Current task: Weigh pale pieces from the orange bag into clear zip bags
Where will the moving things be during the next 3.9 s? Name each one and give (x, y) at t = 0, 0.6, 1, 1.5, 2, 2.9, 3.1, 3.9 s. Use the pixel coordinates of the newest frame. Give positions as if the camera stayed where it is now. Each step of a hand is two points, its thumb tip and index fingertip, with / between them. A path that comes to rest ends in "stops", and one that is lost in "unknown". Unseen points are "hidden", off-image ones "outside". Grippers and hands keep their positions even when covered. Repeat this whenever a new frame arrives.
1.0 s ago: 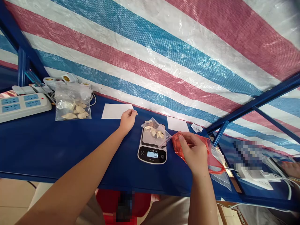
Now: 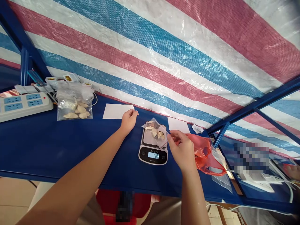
small pale piece: (161, 134) (160, 134) (166, 130) (166, 131) (159, 135) (159, 134) (159, 134) hidden
right hand: (168, 135)/(168, 133) (161, 135)/(160, 135) (166, 132)/(167, 132) (166, 133)/(166, 132) (162, 133)/(166, 131) (163, 133)/(165, 132) (162, 133)/(164, 132) (194, 139)/(197, 139)

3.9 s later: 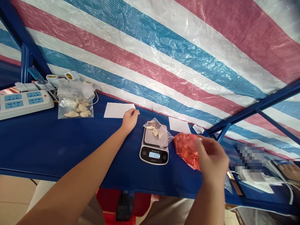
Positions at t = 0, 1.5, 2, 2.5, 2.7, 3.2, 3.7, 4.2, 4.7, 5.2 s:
clear zip bag with pale pieces: (157, 132) (157, 132) (157, 132) (157, 132) (157, 132) (155, 130) (160, 142) (161, 137) stops
right hand: (197, 140)/(199, 140) (195, 150)/(195, 144) (175, 164)/(174, 151) (181, 157)/(180, 149) (174, 146)/(173, 138) (163, 138)/(162, 134) (179, 142)/(177, 137) (182, 138)/(181, 131) (174, 164)/(175, 156) (172, 167)/(169, 168)

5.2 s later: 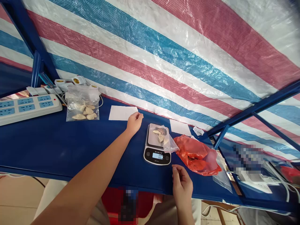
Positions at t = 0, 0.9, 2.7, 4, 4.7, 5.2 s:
right hand: (175, 166)/(172, 168) (174, 167)/(171, 168) (140, 134)/(136, 129) (130, 213)/(136, 193) (133, 214)/(136, 195) (134, 214)/(137, 194)

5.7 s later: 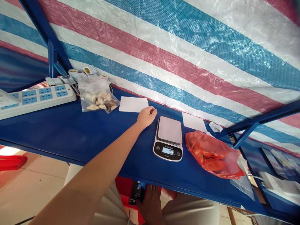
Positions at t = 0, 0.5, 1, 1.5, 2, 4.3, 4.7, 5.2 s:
small clear zip bag: hidden hidden hidden (240, 179) (239, 182) (150, 107) (159, 107) (161, 103)
left hand: (156, 110)/(154, 115) (156, 110)/(154, 115) (157, 111)/(155, 115) (157, 111)/(156, 115) (157, 111)/(156, 115) (147, 99)/(145, 103) (162, 114)/(158, 111) (166, 123)/(166, 115)

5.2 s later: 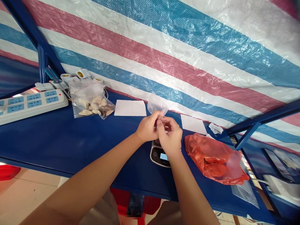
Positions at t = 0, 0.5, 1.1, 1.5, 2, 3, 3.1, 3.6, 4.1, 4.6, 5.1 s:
small clear zip bag: (157, 106) (163, 112) (165, 114) (168, 118) (162, 114) (162, 115) stops
left hand: (164, 128)/(163, 119) (163, 124)/(165, 120) (161, 118)/(160, 119) (159, 121)/(161, 121) (152, 117)/(154, 116) (154, 119)/(156, 118) stops
right hand: (159, 121)/(159, 120) (165, 119)/(162, 120) (168, 119)/(167, 121) (165, 120)/(166, 123) (210, 168)/(202, 163) (206, 151)/(209, 154) (210, 152)/(212, 155) (216, 149)/(226, 148) (199, 156)/(197, 156) (208, 155)/(205, 156) (235, 170)/(233, 166)

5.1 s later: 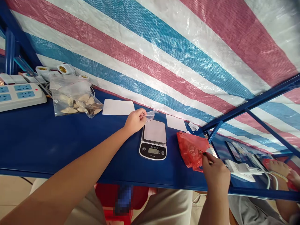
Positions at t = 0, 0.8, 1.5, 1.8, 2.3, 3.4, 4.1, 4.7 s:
small clear zip bag: (150, 116) (150, 114) (144, 108) (140, 111) (145, 113) (145, 118) (146, 117) (143, 119)
handful of pale pieces: hidden (207, 166) (148, 108) (145, 106) (151, 112) (152, 112) (160, 105) (144, 111)
left hand: (143, 118)/(144, 118) (142, 117)/(144, 117) (144, 114)/(143, 109) (145, 112)/(142, 106) (145, 112)/(145, 108) (153, 124)/(153, 107) stops
right hand: (205, 156)/(204, 154) (202, 166)/(204, 162) (144, 109)/(144, 108) (144, 107)/(143, 107) (149, 113)/(149, 114) (151, 112)/(149, 114) (150, 101)/(152, 105) (147, 108)/(144, 107)

